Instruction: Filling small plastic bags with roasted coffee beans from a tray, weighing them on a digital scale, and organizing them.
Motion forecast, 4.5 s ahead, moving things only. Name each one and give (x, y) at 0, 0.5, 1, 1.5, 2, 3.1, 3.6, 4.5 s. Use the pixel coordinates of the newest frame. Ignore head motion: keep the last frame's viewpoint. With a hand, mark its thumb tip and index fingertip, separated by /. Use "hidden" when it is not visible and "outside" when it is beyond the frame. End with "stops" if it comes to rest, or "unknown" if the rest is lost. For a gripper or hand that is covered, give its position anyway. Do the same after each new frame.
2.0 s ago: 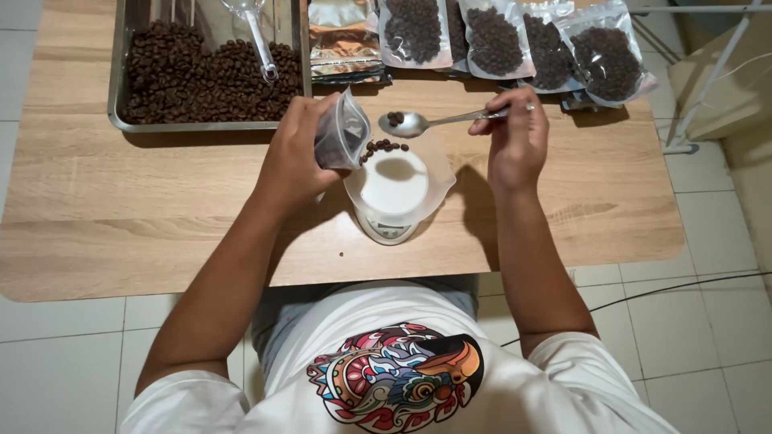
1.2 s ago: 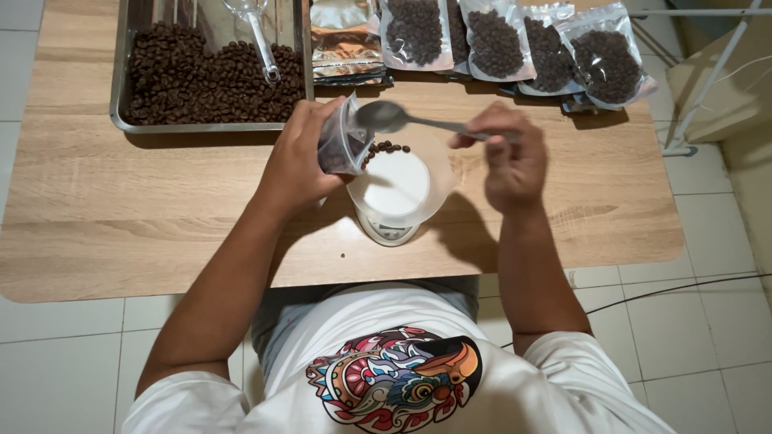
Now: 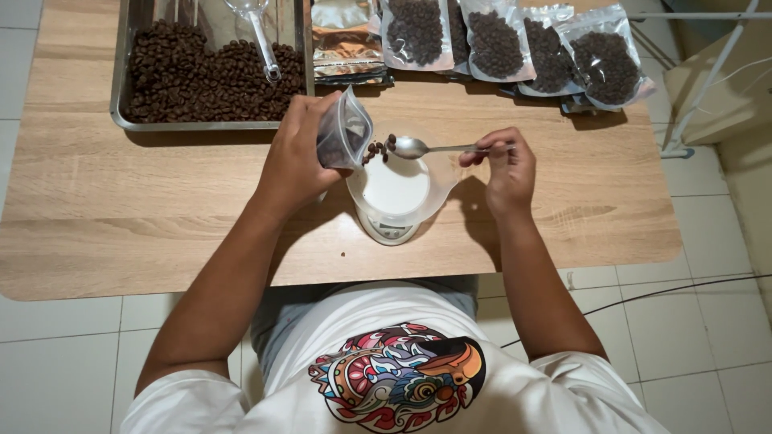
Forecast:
metal spoon: (444, 148) (416, 141) (461, 146) (431, 148) (447, 132) (429, 147) (440, 132) (443, 139)
left hand: (346, 169)/(337, 95) (357, 180)/(349, 105) (353, 169)/(336, 97) (354, 167)/(337, 95) (351, 172)/(342, 102) (352, 164)/(336, 95) stops
right hand: (503, 144)/(481, 147) (461, 180)/(445, 164) (511, 150)/(489, 148) (472, 135)/(457, 141) (518, 130)/(494, 134) (478, 118)/(461, 132) (506, 110)/(482, 120) (495, 89)/(478, 108)

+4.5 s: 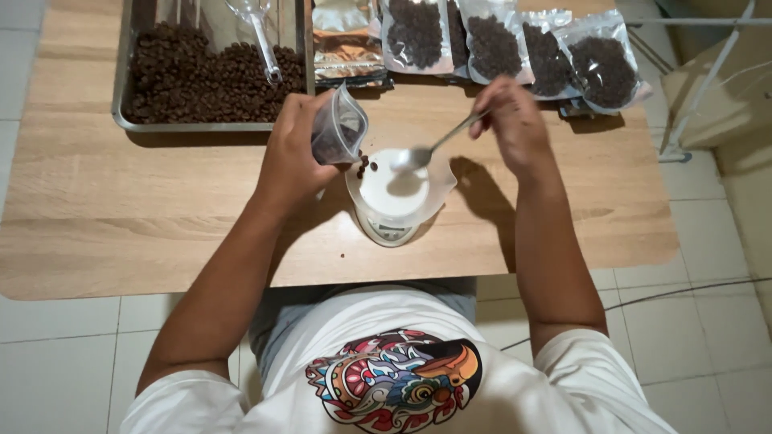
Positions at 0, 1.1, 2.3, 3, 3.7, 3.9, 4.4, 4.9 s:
metal spoon: (444, 139) (442, 111) (416, 123) (423, 116) (406, 152) (412, 135) (453, 114) (454, 117)
right hand: (495, 89)/(478, 108) (517, 88)/(496, 95) (461, 87)/(448, 101) (484, 115)/(463, 116) (441, 109)/(430, 126) (454, 99)/(441, 114) (529, 83)/(508, 97) (541, 97)/(507, 108)

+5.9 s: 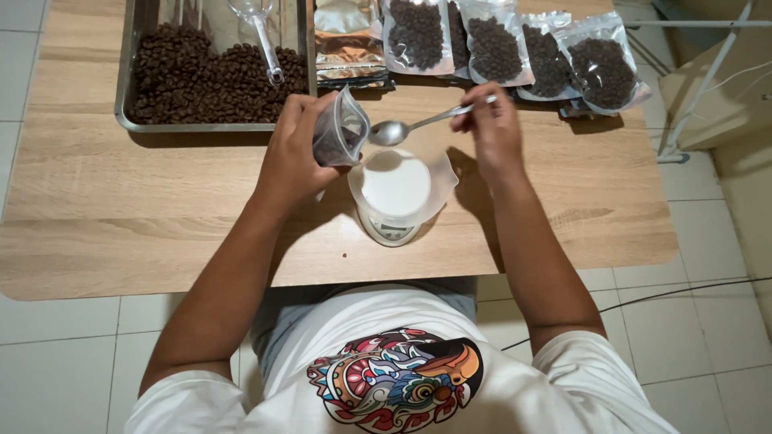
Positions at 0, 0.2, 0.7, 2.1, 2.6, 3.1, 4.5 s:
clear zip pouch of coffee beans: (340, 130) (344, 132) (341, 128) (387, 67) (403, 75) (411, 63) (405, 67)
metal spoon: (429, 119) (459, 102) (488, 126) (423, 174) stops
left hand: (349, 163)/(334, 96) (355, 167)/(339, 96) (367, 172)/(326, 77) (401, 89)/(361, 32) (409, 80)/(390, 13) (396, 29)/(388, 29) (419, 43)/(417, 46)
right hand: (480, 93)/(467, 103) (536, 73)/(518, 84) (577, 129)/(551, 127) (418, 74)/(417, 47) (466, 12)/(494, 35) (458, 44)/(468, 16) (445, 40)/(477, 9)

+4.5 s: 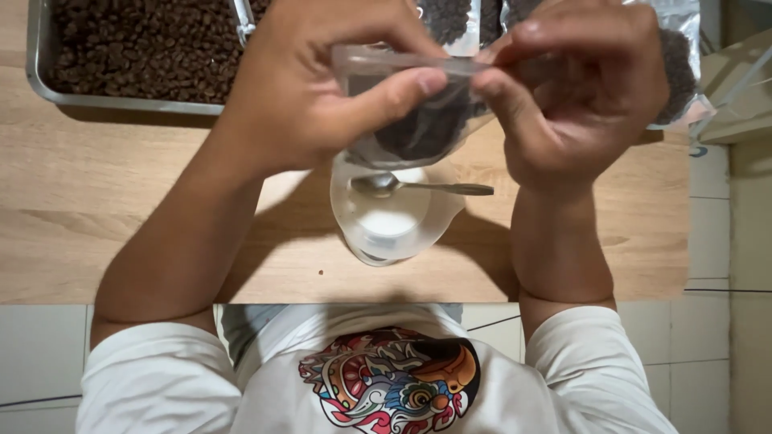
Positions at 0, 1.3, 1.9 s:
clear zip pouch of coffee beans: (413, 106) (417, 31) (413, 30)
left hand: (439, 77)/(435, 76) (431, 63)/outside (442, 30)/outside
right hand: (478, 75)/(536, 34) (506, 56)/outside (460, 7)/(476, 13)

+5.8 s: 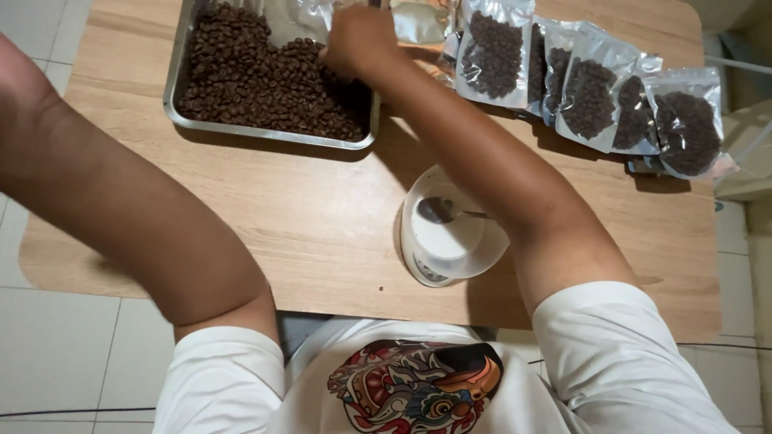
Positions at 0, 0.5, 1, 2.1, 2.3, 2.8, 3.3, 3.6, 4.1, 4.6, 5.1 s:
clear plastic scoop: (314, 17) (318, 13) (285, 11) (289, 75) (287, 75) (306, 52) outside (446, 5) (550, 187) (558, 218) (559, 226)
right hand: (320, 55)/(345, 43) (363, 14)/(353, 7) (314, 31)/(314, 1) (334, 78)/(344, 90) (331, 69)/(343, 91) (358, 55)/(369, 64) (430, 7)/(420, 23) (517, 21)/(516, 43) (627, 214)/(602, 211) (610, 246)/(598, 240) (602, 250)/(595, 236)

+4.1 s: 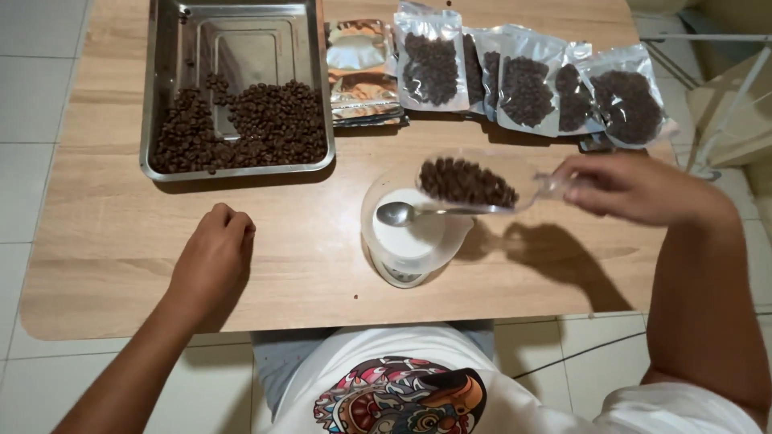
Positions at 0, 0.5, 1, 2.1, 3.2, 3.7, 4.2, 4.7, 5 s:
clear plastic scoop: (482, 183) (483, 208) (478, 214) (480, 216) (418, 89) (285, 46) (209, 85) (227, 20) (203, 38)
left hand: (250, 233)/(248, 239) (245, 211)/(245, 231) (201, 132)/(193, 133) (112, 109)/(111, 108) (149, 122)/(152, 140) (156, 118)/(155, 137) (145, 120)/(152, 141) (150, 121)/(153, 140) (152, 118)/(153, 140)
right hand: (572, 197)/(553, 198) (558, 229)/(550, 226) (548, 234)/(544, 222) (548, 240)/(551, 211) (505, 132)/(497, 86) (338, 66)/(326, 34) (274, 106)/(248, 101) (267, 31)/(255, 12) (248, 44)/(220, 2)

